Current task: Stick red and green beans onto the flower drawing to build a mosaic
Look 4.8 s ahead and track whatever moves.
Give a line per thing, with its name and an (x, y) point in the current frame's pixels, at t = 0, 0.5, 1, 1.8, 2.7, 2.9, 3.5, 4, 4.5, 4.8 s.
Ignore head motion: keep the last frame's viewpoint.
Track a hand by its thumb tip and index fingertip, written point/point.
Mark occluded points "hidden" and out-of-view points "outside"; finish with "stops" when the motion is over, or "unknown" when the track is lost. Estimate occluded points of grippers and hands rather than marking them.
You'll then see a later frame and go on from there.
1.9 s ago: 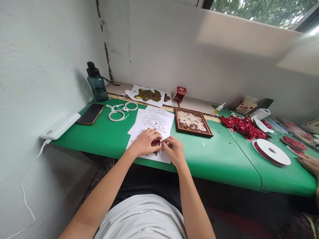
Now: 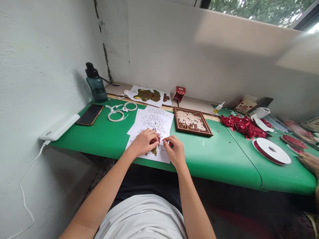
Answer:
left hand: (158, 142)/(156, 145) (158, 138)/(159, 142) (160, 141)/(159, 141) (188, 175)/(187, 172) (194, 208)/(195, 205) (184, 180)/(188, 175) (171, 154)/(176, 152) (160, 143)/(161, 140) (163, 150)/(162, 138) (163, 151)/(163, 138)

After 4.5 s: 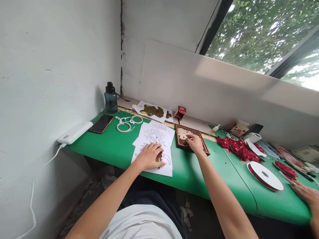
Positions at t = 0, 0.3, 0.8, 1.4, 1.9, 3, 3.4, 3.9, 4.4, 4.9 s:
pinch of red beans: hidden (184, 137) (176, 144) (166, 153) (164, 155) hidden hidden hidden hidden hidden
left hand: (164, 163)/(164, 152) (165, 165)/(165, 152) (164, 164)/(165, 162) (160, 156)/(165, 156) (161, 157)/(162, 157) (160, 157)/(162, 156) (163, 162)/(164, 157) (161, 160)/(163, 162) (160, 161)/(163, 164) (161, 159)/(163, 160)
right hand: (187, 138)/(185, 136) (185, 138)/(183, 138) (177, 144)/(175, 143) (168, 152)/(165, 149) (166, 156)/(163, 149) (164, 159)/(162, 156) (165, 156)/(164, 156) (167, 156)/(166, 156) (166, 157)/(164, 156) (165, 158)/(163, 158)

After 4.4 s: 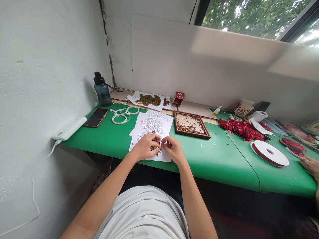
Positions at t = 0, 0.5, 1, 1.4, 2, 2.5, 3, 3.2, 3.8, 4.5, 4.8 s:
left hand: (158, 149)/(161, 151) (158, 146)/(161, 148) stops

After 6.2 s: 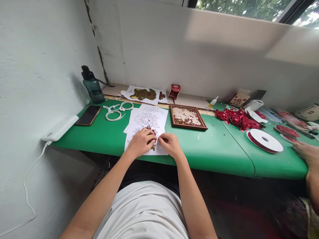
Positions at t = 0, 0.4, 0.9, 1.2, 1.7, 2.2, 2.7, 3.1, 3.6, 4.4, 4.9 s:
left hand: (154, 140)/(157, 140) (155, 140)/(157, 139) (155, 140)/(157, 137) (154, 139)/(157, 138) (153, 138)/(157, 138) (155, 141)/(157, 138) (158, 142)/(158, 132) (159, 143)/(159, 130) (157, 139)/(154, 127) (155, 138)/(156, 132) (155, 137)/(157, 134)
right hand: (161, 139)/(160, 144) (161, 139)/(162, 144) (161, 139)/(162, 144) (161, 139)/(162, 144) (161, 139)/(161, 144) (160, 138)/(159, 143) (161, 137)/(158, 140) (161, 137)/(158, 141) (161, 137)/(158, 140) (160, 136)/(158, 139) (181, 119)/(177, 117)

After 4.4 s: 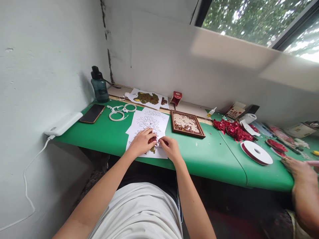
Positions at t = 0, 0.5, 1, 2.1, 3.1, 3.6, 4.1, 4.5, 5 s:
pinch of red beans: hidden hidden hidden (185, 121) (158, 134) (159, 135) (159, 135) (158, 136) (157, 137)
left hand: (156, 141)/(157, 136) (155, 140)/(157, 137) (158, 147)/(161, 146) (157, 137)/(157, 139) (155, 148)/(158, 144) (155, 150)/(159, 147) stops
right hand: (160, 140)/(158, 143) (181, 125)/(178, 122) (182, 118)/(181, 118) (186, 121)/(185, 121) (161, 136)/(159, 137) (161, 138)/(159, 138) (161, 138)/(159, 138) (160, 138)/(158, 139) (160, 139)/(156, 139)

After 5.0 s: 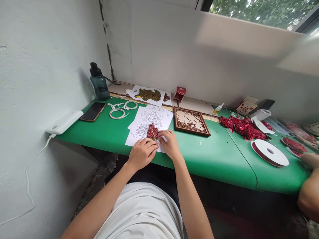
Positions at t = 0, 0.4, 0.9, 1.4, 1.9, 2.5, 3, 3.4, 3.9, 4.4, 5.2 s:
right hand: (161, 137)/(157, 138) (161, 136)/(158, 137) (165, 138)/(158, 140) (164, 138)/(157, 140) (164, 138)/(157, 139) (163, 140)/(157, 135) (193, 119)/(191, 113) (184, 115)/(182, 113) (186, 125)/(183, 124) unknown

